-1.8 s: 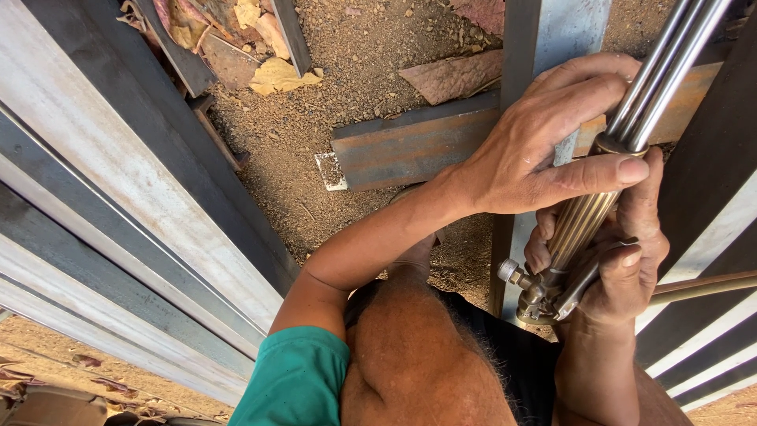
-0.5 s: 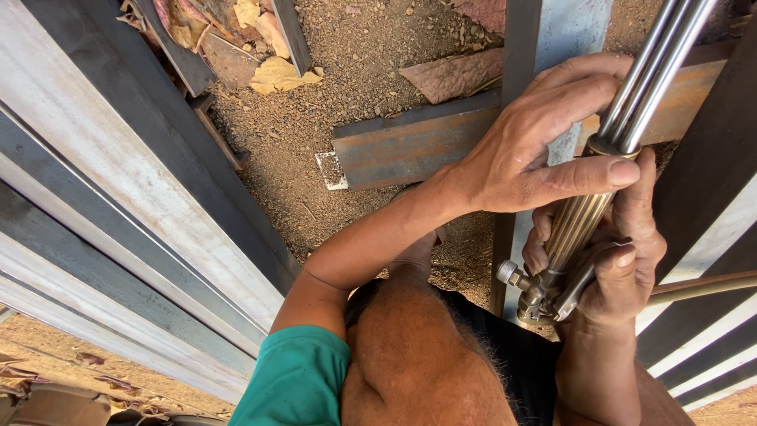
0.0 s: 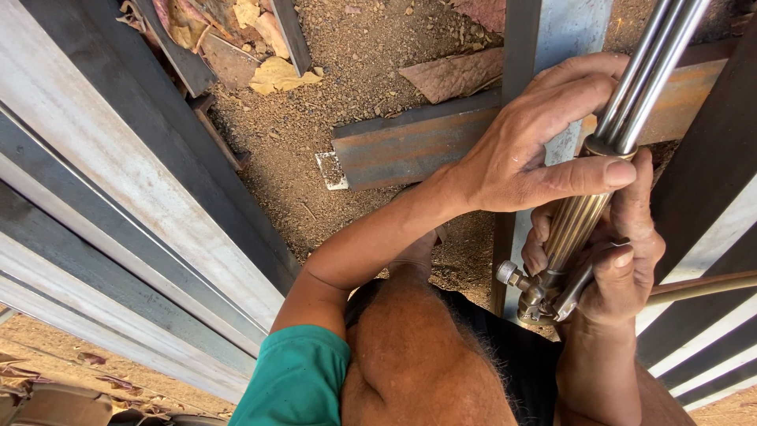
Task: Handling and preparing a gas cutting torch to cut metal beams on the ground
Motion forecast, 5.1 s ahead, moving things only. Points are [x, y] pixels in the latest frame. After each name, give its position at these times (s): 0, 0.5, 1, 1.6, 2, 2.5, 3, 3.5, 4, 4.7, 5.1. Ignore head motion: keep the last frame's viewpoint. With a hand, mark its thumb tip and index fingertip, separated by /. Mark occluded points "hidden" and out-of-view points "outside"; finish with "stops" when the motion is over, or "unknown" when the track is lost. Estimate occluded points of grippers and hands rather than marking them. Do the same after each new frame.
brass and steel gas cutting torch: [603, 160] [601, 159] [597, 161] [592, 162] [589, 162] [586, 162] stops
left hand: [627, 168]/[610, 142] [623, 169]/[608, 142] [619, 170]/[605, 144] [615, 170]/[601, 141] [609, 171]/[609, 137] [605, 173]/[599, 142] [600, 174]/[602, 143] [598, 177]/[607, 144] [597, 175]/[608, 148] stops
right hand: [623, 255]/[647, 156] [620, 254]/[644, 157] [617, 255]/[641, 161] [614, 255]/[637, 162] [612, 257]/[635, 163] [608, 257]/[631, 164] [606, 256]/[630, 163] [599, 259]/[626, 167] [594, 260]/[624, 166] [590, 264]/[623, 162] [590, 258]/[624, 163]

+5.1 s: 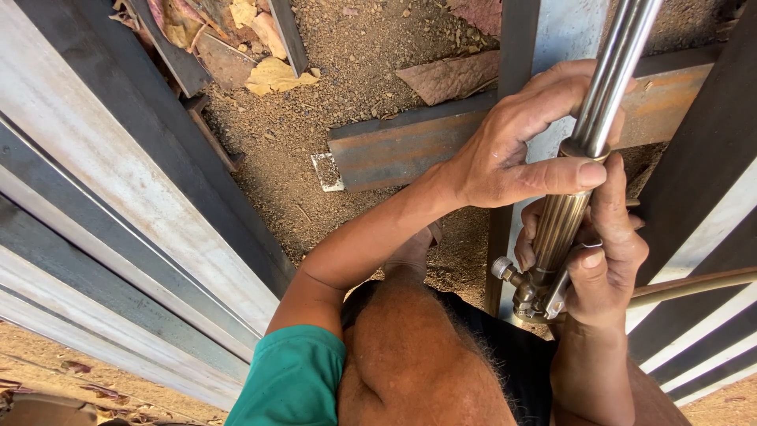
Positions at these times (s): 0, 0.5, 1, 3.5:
brass and steel gas cutting torch: [581, 161] [579, 161] [576, 161] outside
tan twin gas hose: [695, 284] [695, 283] [692, 281] [728, 288]
long blue-grey steel angle beam: [541, 59] [541, 59] [541, 59] [487, 51]
left hand: [597, 171]/[607, 143] [595, 171]/[605, 143] [592, 174]/[604, 144] [589, 175]/[543, 175]
right hand: [589, 256]/[622, 164] [588, 255]/[620, 164] [586, 256]/[619, 166] outside

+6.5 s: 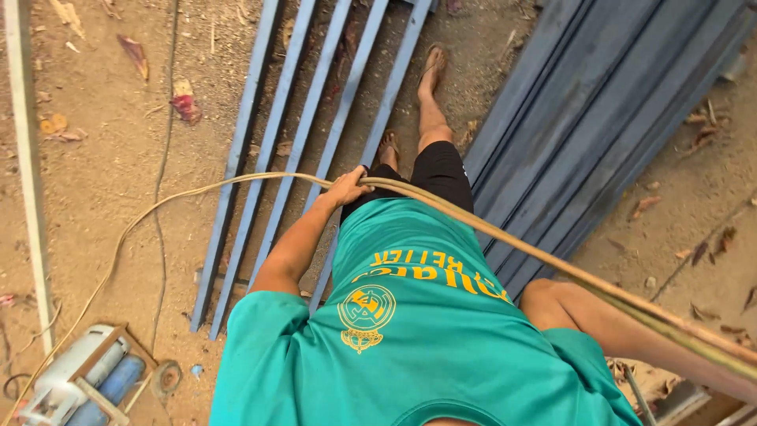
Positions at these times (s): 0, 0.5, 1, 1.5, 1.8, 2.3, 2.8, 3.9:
brass and steel gas cutting torch: hidden hidden [674, 37] outside outside outside [460, 23] outside
tan twin gas hose: [408, 191] [430, 89] [349, 1] outside outside outside outside outside
left hand: [372, 188]/[364, 180] [325, 134]/[314, 141] [256, 68]/[256, 69] [191, 40]/[184, 40] [152, 66]/[163, 64] [117, 55]/[124, 58] outside outside

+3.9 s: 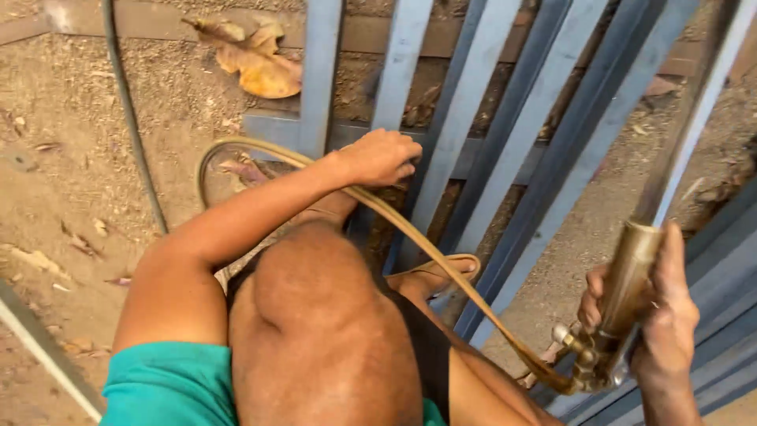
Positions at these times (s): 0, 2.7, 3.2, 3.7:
brass and steel gas cutting torch: [640, 237] [334, 110] [337, 110] [341, 114]
tan twin gas hose: [378, 206] [404, 187] [409, 189] [412, 192]
right hand: [654, 311]/[671, 228] [316, 154]/[345, 107] [321, 155]/[349, 109] [324, 157]/[353, 111]

